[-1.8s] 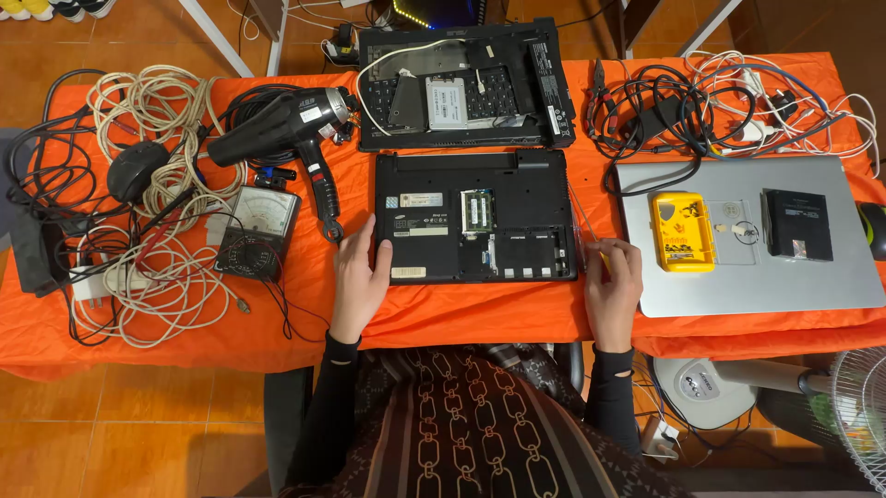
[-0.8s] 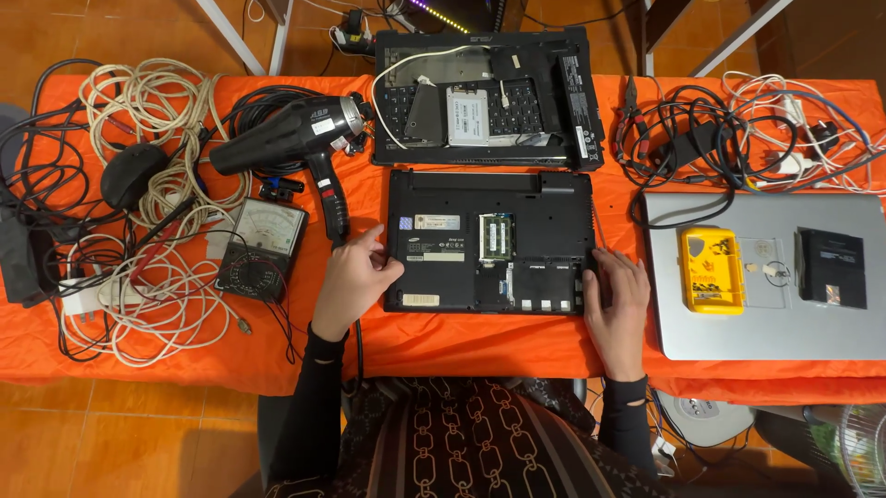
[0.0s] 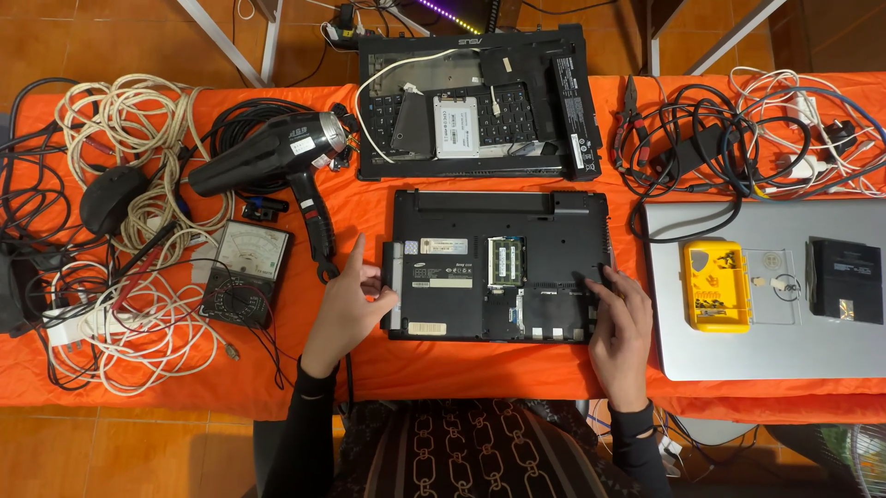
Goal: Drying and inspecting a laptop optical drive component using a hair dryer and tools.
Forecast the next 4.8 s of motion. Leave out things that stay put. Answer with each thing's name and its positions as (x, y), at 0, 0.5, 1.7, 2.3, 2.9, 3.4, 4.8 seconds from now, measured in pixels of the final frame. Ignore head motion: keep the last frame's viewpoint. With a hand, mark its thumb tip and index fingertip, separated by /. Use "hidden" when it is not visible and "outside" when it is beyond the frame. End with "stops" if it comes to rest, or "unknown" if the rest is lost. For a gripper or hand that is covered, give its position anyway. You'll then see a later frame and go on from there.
silver laptop optical drive with yellow label: (395, 286) (381, 293) (372, 301) (368, 301) (350, 300) (419, 219) (460, 196)
left hand: (393, 293)/(361, 237) (366, 309)/(340, 248) (366, 348)/(380, 254) (351, 348)/(372, 254) (328, 354)/(338, 250) (367, 241)/(446, 210) (407, 208)/(440, 210)
right hand: (607, 307)/(592, 284) (611, 311)/(592, 287) (615, 315)/(592, 289) (615, 315)/(592, 291) (618, 318)/(597, 294) (499, 245)/(510, 200) (502, 218)/(491, 204)

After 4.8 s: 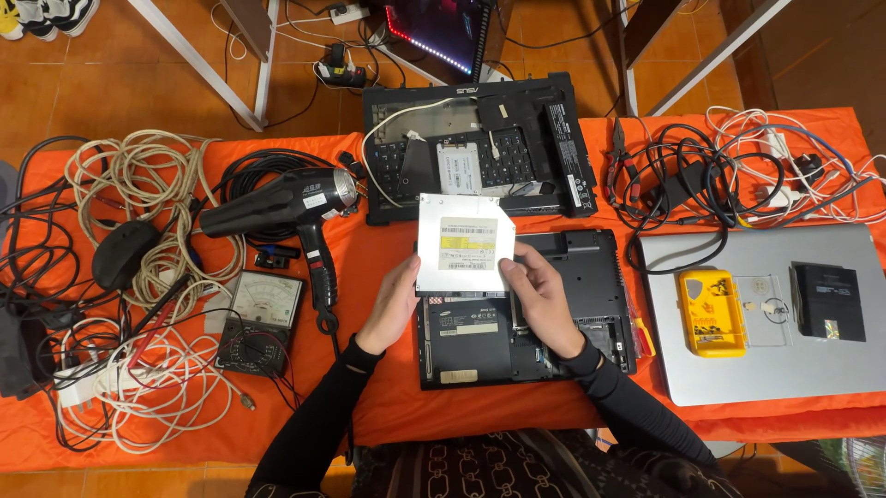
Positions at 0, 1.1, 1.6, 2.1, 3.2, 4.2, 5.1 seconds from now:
left hand: (413, 259)/(444, 256) (425, 272)/(441, 265) (429, 273)/(444, 266) (418, 266)/(442, 262) (438, 275)/(459, 270) (420, 263)/(451, 256) (419, 264)/(449, 261)
right hand: (507, 266)/(494, 250) (494, 278)/(488, 252) (497, 275)/(492, 249) (497, 276)/(491, 248) (514, 284)/(508, 257) (515, 282)/(499, 272) (514, 284)/(500, 269)

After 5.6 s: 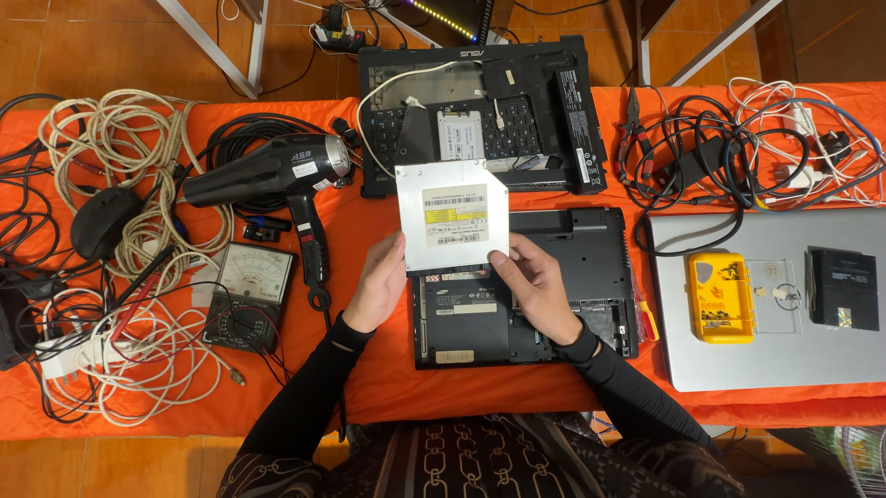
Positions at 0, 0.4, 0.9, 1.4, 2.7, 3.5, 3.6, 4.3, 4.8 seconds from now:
silver laptop optical drive with yellow label: (453, 216) (448, 215) (455, 212) (466, 210) (321, 166) (232, 196) (210, 203) (335, 189) (370, 187)
black hair dryer: (273, 169) (273, 169) (273, 169) (273, 169) (273, 169) (365, 156) (371, 151) (539, 242) (545, 267)
left hand: (398, 238)/(431, 233) (395, 237)/(429, 229) (436, 293)/(438, 231) (419, 251)/(438, 238) (252, 211)/(298, 158) (187, 263)/(201, 195) (237, 235)/(170, 233) (296, 228)/(324, 182) (328, 222)/(358, 185)
right hand: (495, 258)/(482, 244) (493, 257)/(478, 241) (501, 251)/(484, 239) (485, 275)/(484, 224) (465, 283)/(452, 266) (353, 204)/(364, 190) (360, 207)/(376, 189) (506, 301)/(514, 309) (520, 313)/(522, 313)

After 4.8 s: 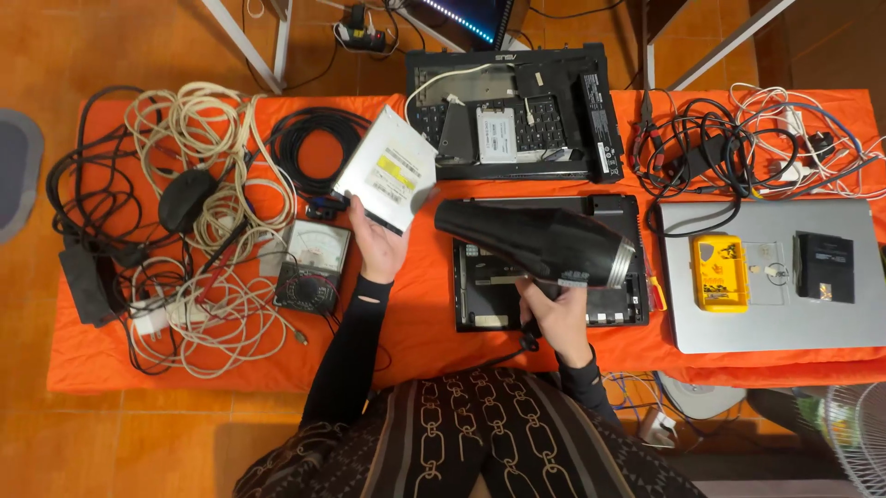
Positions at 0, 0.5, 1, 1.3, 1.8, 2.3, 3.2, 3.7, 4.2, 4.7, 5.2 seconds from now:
silver laptop optical drive with yellow label: (389, 170) (399, 168) (402, 169) (403, 168) (409, 170) (424, 176) (419, 172) (418, 171) (419, 171) (431, 178) (436, 179)
black hair dryer: (543, 243) (543, 234) (549, 239) (543, 240) (553, 238) (565, 233) (562, 232) (545, 240) (549, 241) (565, 238) (568, 237)
left hand: (353, 200)/(378, 168) (358, 198)/(384, 168) (366, 197)/(391, 169) (367, 196)/(391, 167) (373, 197)/(396, 170) (391, 201)/(419, 174) (368, 193)/(400, 163) (368, 195)/(396, 164) (365, 197)/(398, 168) (384, 201)/(416, 179) (396, 204)/(424, 184)
right hand: (521, 281)/(523, 281) (521, 265)/(522, 271) (525, 264)/(521, 265) (524, 270)/(520, 268) (528, 267)/(529, 267) (538, 259)/(541, 264) (540, 258)/(543, 264) (531, 268)/(529, 265) (530, 270)/(529, 266) (537, 264)/(538, 270) (540, 262)/(541, 264)

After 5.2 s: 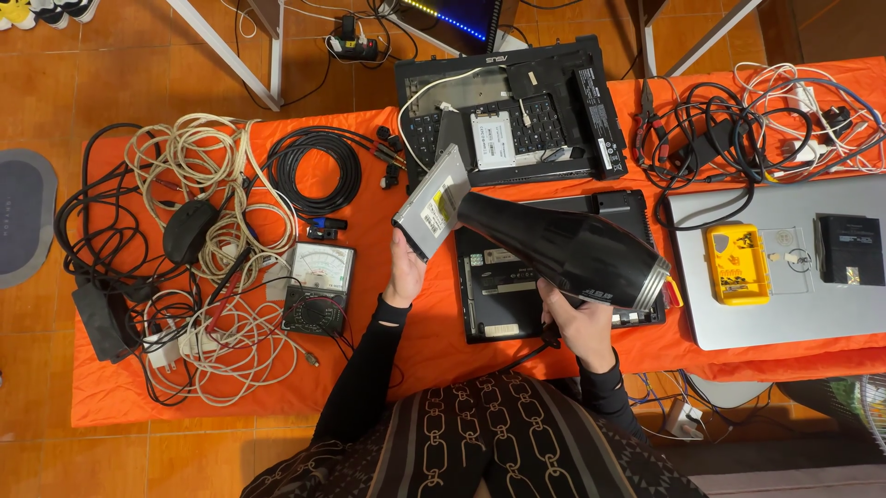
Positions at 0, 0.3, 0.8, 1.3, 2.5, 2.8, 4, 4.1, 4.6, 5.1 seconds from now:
silver laptop optical drive with yellow label: (433, 202) (434, 202) (437, 202) (439, 202) (440, 200) (441, 201) (423, 201) (415, 197) (400, 195) (398, 192)
black hair dryer: (570, 250) (567, 252) (566, 255) (570, 253) (569, 258) (568, 261) (577, 236) (576, 237) (554, 244) (551, 250)
left hand: (394, 232)/(422, 207) (400, 231)/(426, 207) (405, 232)/(432, 209) (408, 232)/(432, 206) (415, 236)/(434, 198) (418, 238)/(436, 198) (369, 225)/(414, 189) (362, 224)/(400, 188) (345, 224)/(376, 187) (347, 225)/(379, 188)

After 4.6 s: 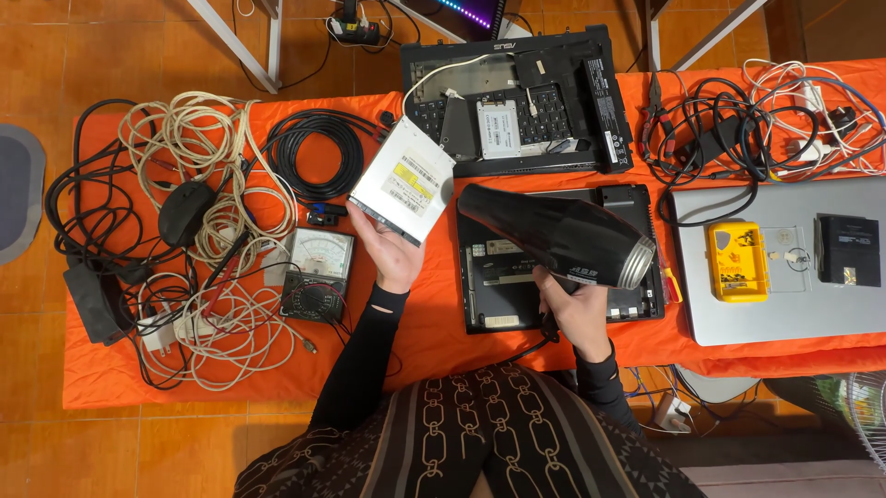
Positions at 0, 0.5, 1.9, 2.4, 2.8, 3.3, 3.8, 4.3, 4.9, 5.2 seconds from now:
silver laptop optical drive with yellow label: (404, 181) (402, 178) (397, 176) (399, 177) (401, 178) (403, 176) (405, 177) (410, 179) (421, 179) (433, 177)
black hair dryer: (561, 235) (557, 241) (531, 259) (536, 258) (534, 258) stops
left hand: (348, 210)/(380, 173) (350, 210)/(383, 174) (351, 209)/(380, 167) (354, 209)/(381, 169) (355, 210)/(382, 170) (359, 210)/(386, 172) (361, 210)/(389, 172) (366, 211)/(405, 175) (380, 216)/(421, 189) (390, 221)/(431, 204)
right hand: (537, 270)/(540, 275) (535, 275)/(534, 276) (521, 297)/(520, 285) (524, 293)/(521, 285) (522, 294)/(520, 289) (522, 294)/(522, 286) (523, 296)/(519, 288) (523, 295)/(519, 286) (512, 294)/(511, 291) (509, 293)/(510, 290)

